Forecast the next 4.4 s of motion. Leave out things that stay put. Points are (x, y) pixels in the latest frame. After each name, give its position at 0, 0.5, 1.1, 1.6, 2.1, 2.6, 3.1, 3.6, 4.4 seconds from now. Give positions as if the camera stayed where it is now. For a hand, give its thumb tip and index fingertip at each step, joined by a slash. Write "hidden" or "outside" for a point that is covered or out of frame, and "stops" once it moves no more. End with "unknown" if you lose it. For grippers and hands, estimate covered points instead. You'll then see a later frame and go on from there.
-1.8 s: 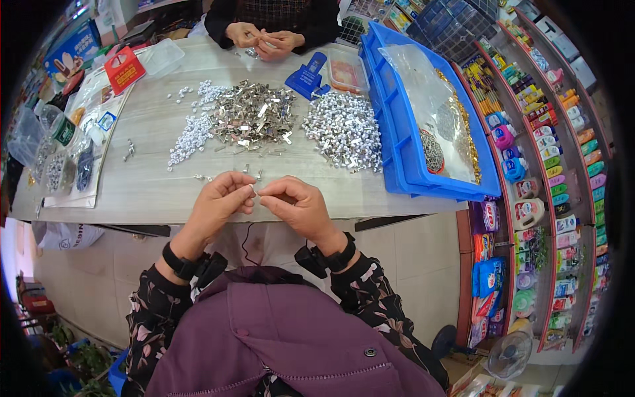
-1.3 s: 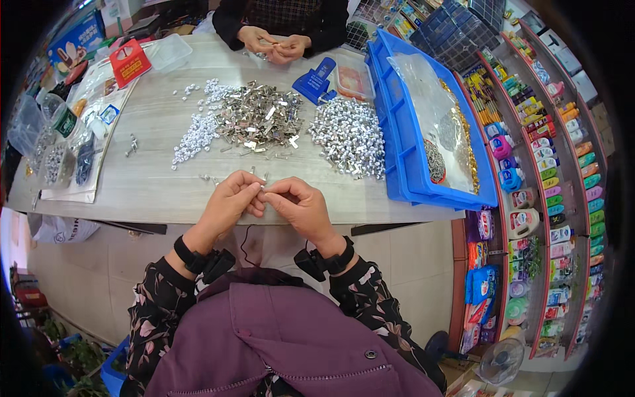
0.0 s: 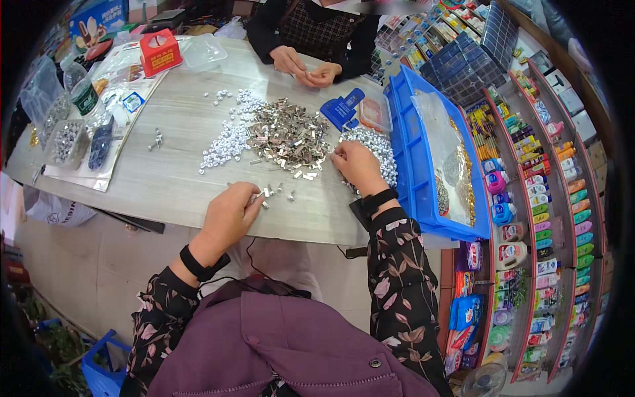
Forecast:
small metal clip: hidden hidden (334, 155) (296, 204) (290, 207) (284, 213) (278, 214) (279, 215) hidden
left hand: (259, 200)/(255, 192) (260, 201)/(256, 194) (226, 175)/(224, 168) (229, 162)/(230, 160) (226, 163)/(224, 161) (261, 192)/(258, 193) (273, 204)/(278, 207) (274, 208)/(277, 211) (218, 173)/(211, 164)
right hand: (336, 157)/(339, 153) (337, 152)/(338, 150) (340, 153)/(342, 153) (305, 207)/(302, 200) (293, 216)/(292, 209) (291, 222)/(292, 215) (284, 225)/(284, 219) (282, 226)/(283, 219) (294, 201)/(296, 194)

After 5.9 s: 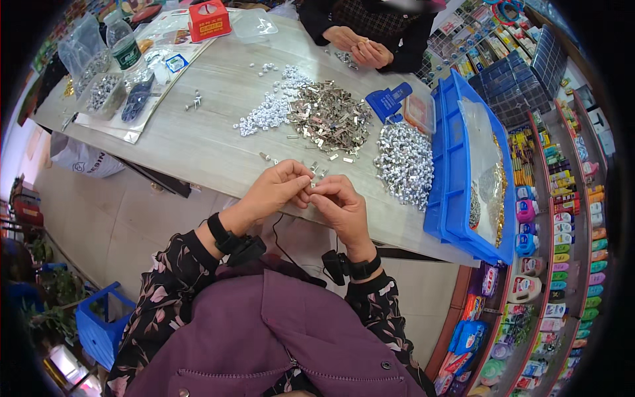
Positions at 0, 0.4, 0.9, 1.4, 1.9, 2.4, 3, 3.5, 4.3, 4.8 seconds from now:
small metal clip: hidden hidden hidden hidden hidden (324, 191) (310, 190) (311, 192) (310, 192) hidden
small white plastic cap: hidden hidden hidden hidden hidden (291, 174) (309, 184) hidden hidden hidden
left hand: (308, 178)/(310, 178) (303, 174)/(307, 177) (315, 194)/(313, 186) (254, 142)/(251, 136) (246, 140)/(241, 136) (287, 174)/(291, 173) (304, 179)/(308, 182) (308, 189)/(310, 191) (307, 185)/(309, 187) (313, 195)/(309, 187)
right hand: (318, 196)/(317, 188) (316, 194)/(316, 187) (318, 194)/(317, 190) (334, 172)/(337, 162) (336, 169)/(337, 161) (332, 195)/(331, 188) (316, 199)/(316, 194) stops

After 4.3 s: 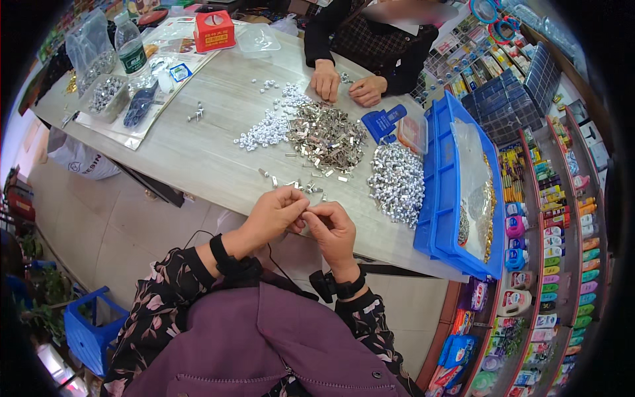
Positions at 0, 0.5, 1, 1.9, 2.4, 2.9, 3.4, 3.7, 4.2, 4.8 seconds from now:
small metal clip: (342, 179) (342, 179) (342, 179) (341, 186) (331, 192) (318, 201) (302, 211) (302, 211) hidden hidden
left hand: (304, 202)/(305, 203) (309, 212)/(305, 204) (274, 174)/(270, 170) (245, 151)/(243, 149) (281, 178)/(281, 180) (301, 200)/(306, 202) (297, 206)/(299, 205) (304, 217)/(299, 206) (294, 204)/(288, 197) (245, 147)/(241, 143)
right hand: (309, 215)/(311, 208) (310, 212)/(311, 209) (316, 197)/(318, 194) (347, 193)/(352, 189) (337, 204)/(336, 199) (309, 219)/(309, 215) (305, 220)/(306, 212) (306, 220)/(306, 210) (299, 210)/(301, 205) (318, 174)/(326, 173)

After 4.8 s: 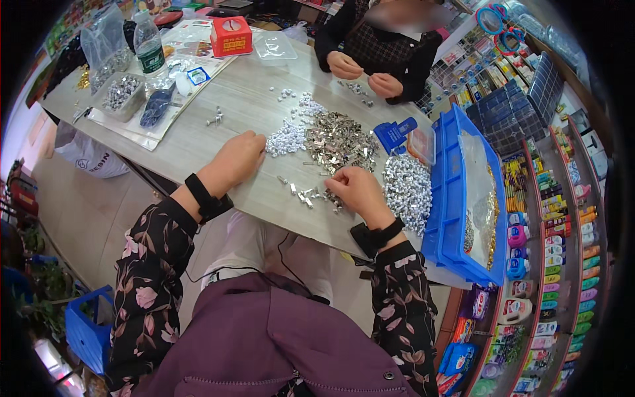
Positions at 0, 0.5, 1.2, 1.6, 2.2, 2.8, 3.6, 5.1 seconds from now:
small metal clip: hidden hidden (345, 179) (319, 224) (321, 213) hidden hidden hidden
small white plastic cap: hidden (275, 160) (295, 190) (320, 217) hidden hidden hidden hidden
small metal clip: hidden hidden hidden hidden hidden hidden (344, 182) (319, 216)
left hand: (263, 154)/(258, 150) (271, 164)/(273, 161) (293, 193)/(295, 192) (316, 212)/(318, 214) (316, 215)/(314, 211) (284, 166)/(280, 159) (276, 168)/(272, 168) (313, 207)/(317, 210)
right hand: (333, 182)/(341, 182) (332, 179)/(340, 181) (350, 180)/(349, 180) (323, 234)/(321, 227) (320, 225)/(322, 217) (326, 203)/(328, 200) (348, 195)/(350, 185) (327, 226)/(326, 220)

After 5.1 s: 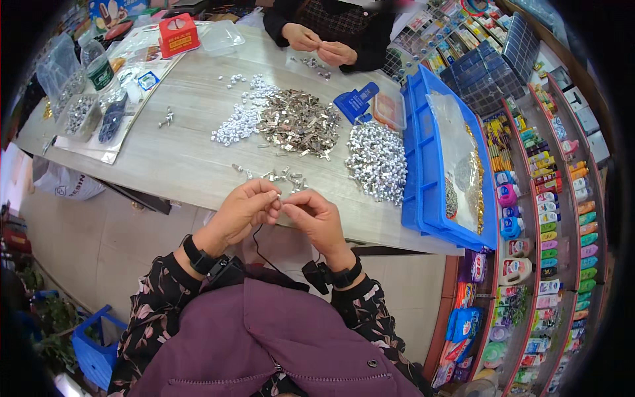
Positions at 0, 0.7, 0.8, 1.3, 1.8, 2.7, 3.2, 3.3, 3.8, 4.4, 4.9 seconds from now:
left hand: (273, 192)/(277, 193) (287, 208)/(280, 196) (288, 206)/(279, 193) (228, 143)/(224, 140) (233, 147)/(230, 144) (236, 150)/(232, 146) (267, 186)/(271, 188) (268, 187)/(273, 189) (273, 205)/(271, 196) (274, 202)/(274, 193) (257, 186)/(257, 178)
right hand: (289, 209)/(288, 203) (286, 210)/(286, 201) (284, 205)/(283, 199) (292, 167)/(294, 165) (284, 157)/(286, 154) (291, 189)/(291, 181) (283, 206)/(283, 199) (284, 207)/(283, 199) (279, 210)/(277, 199) (276, 209)/(276, 201) (353, 171)/(358, 161)

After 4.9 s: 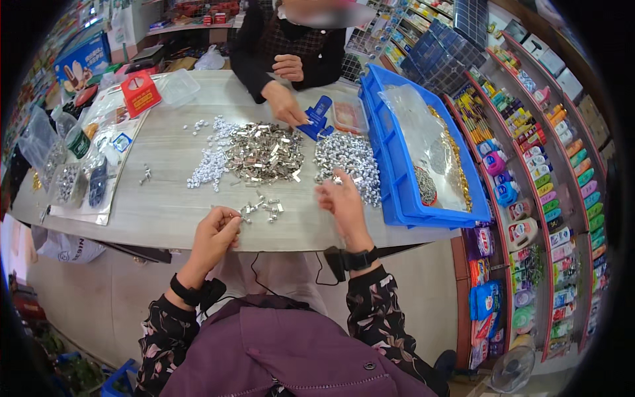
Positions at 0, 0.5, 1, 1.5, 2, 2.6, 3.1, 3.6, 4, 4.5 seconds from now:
small white plastic cap: hidden hidden hidden hidden (215, 204) (235, 222) (237, 228) (239, 231) hidden hidden
left hand: (238, 221)/(237, 213) (225, 215)/(222, 207) (212, 205)/(209, 198) (214, 191)/(213, 189) (212, 207)/(213, 208) (229, 220)/(233, 221) (231, 226)/(232, 226) (234, 227)/(234, 228) (239, 230)/(235, 227) (172, 188)/(168, 186)
right hand: (324, 186)/(328, 174) (275, 217)/(272, 207) (287, 196)/(284, 188) (261, 187)/(260, 184) (260, 189)/(264, 187) (249, 233)/(247, 232) (243, 240)/(245, 236) (247, 240)/(248, 234) (245, 239)/(243, 230) (261, 202)/(259, 190)

